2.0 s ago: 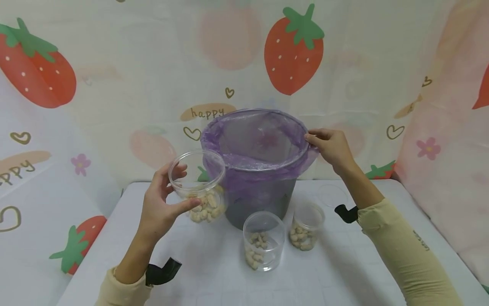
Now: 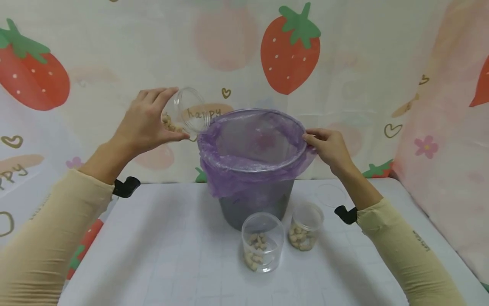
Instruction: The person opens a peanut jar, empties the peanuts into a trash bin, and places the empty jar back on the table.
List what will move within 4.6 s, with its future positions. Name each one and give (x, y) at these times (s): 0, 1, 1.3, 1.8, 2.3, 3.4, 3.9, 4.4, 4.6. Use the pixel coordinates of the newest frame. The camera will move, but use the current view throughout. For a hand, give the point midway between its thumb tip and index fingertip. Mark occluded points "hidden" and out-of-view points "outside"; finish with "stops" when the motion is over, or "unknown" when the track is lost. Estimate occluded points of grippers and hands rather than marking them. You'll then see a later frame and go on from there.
clear plastic jar: (180, 115) (193, 119) (195, 120) (196, 120) (196, 119) (197, 119) (198, 118) (200, 117) hidden
left hand: (184, 118) (200, 124) (203, 126) (206, 124) (206, 125) (212, 123) stops

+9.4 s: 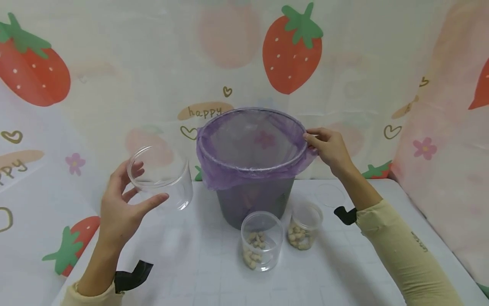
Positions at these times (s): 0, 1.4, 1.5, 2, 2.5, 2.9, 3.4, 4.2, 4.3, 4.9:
clear plastic jar: (163, 178) (195, 235) (196, 237) stops
left hand: (157, 175) (188, 224) (189, 226) (190, 231) (189, 230) (188, 230) (188, 231) (187, 227) (188, 225) (196, 218)
right hand: (298, 135) (298, 135) (298, 135) (298, 136) (298, 136) (298, 135) (298, 135) (307, 139) (310, 142) (307, 170)

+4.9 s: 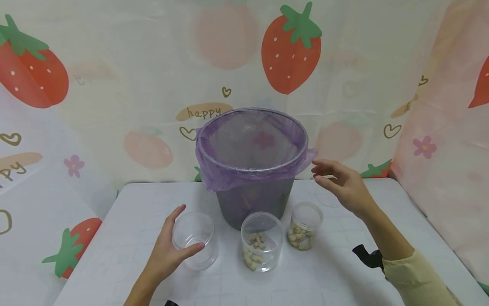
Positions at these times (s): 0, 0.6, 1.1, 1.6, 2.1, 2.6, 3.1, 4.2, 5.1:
clear plastic jar: (262, 244) (262, 244) (262, 244) (262, 244) (262, 243) (262, 243) (262, 243) (264, 238) (267, 234)
clear round jar lid: (262, 232) (262, 232) (262, 232) (262, 232) (262, 231) (262, 231) (262, 231) (264, 224) (267, 219)
left hand: (196, 219) (212, 216) (235, 223) (246, 228) (249, 230) (252, 231) (252, 231) (253, 225) (256, 222)
right hand: (306, 171) (293, 196) (280, 212) (268, 225) (263, 229) (262, 232) (261, 233) (265, 224) (269, 221)

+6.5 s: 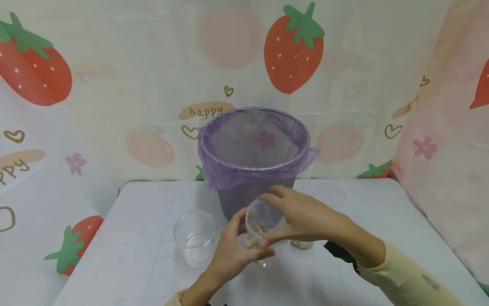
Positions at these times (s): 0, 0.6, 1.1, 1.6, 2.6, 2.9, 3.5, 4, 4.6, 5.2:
right hand: (256, 216) (257, 219) (254, 222) (253, 221) (253, 229) (253, 225) (251, 231) (253, 224) (256, 220) (257, 220)

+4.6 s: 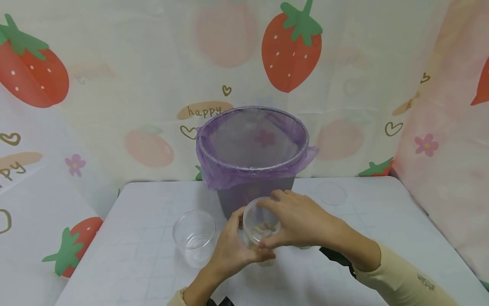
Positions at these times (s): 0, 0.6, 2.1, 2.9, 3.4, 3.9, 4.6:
clear round jar lid: (268, 220) (266, 218) (266, 220) (270, 214) (271, 214) (273, 214) (280, 211)
right hand: (255, 220) (255, 220) (252, 221) (259, 219) (260, 219) (261, 218) (267, 214)

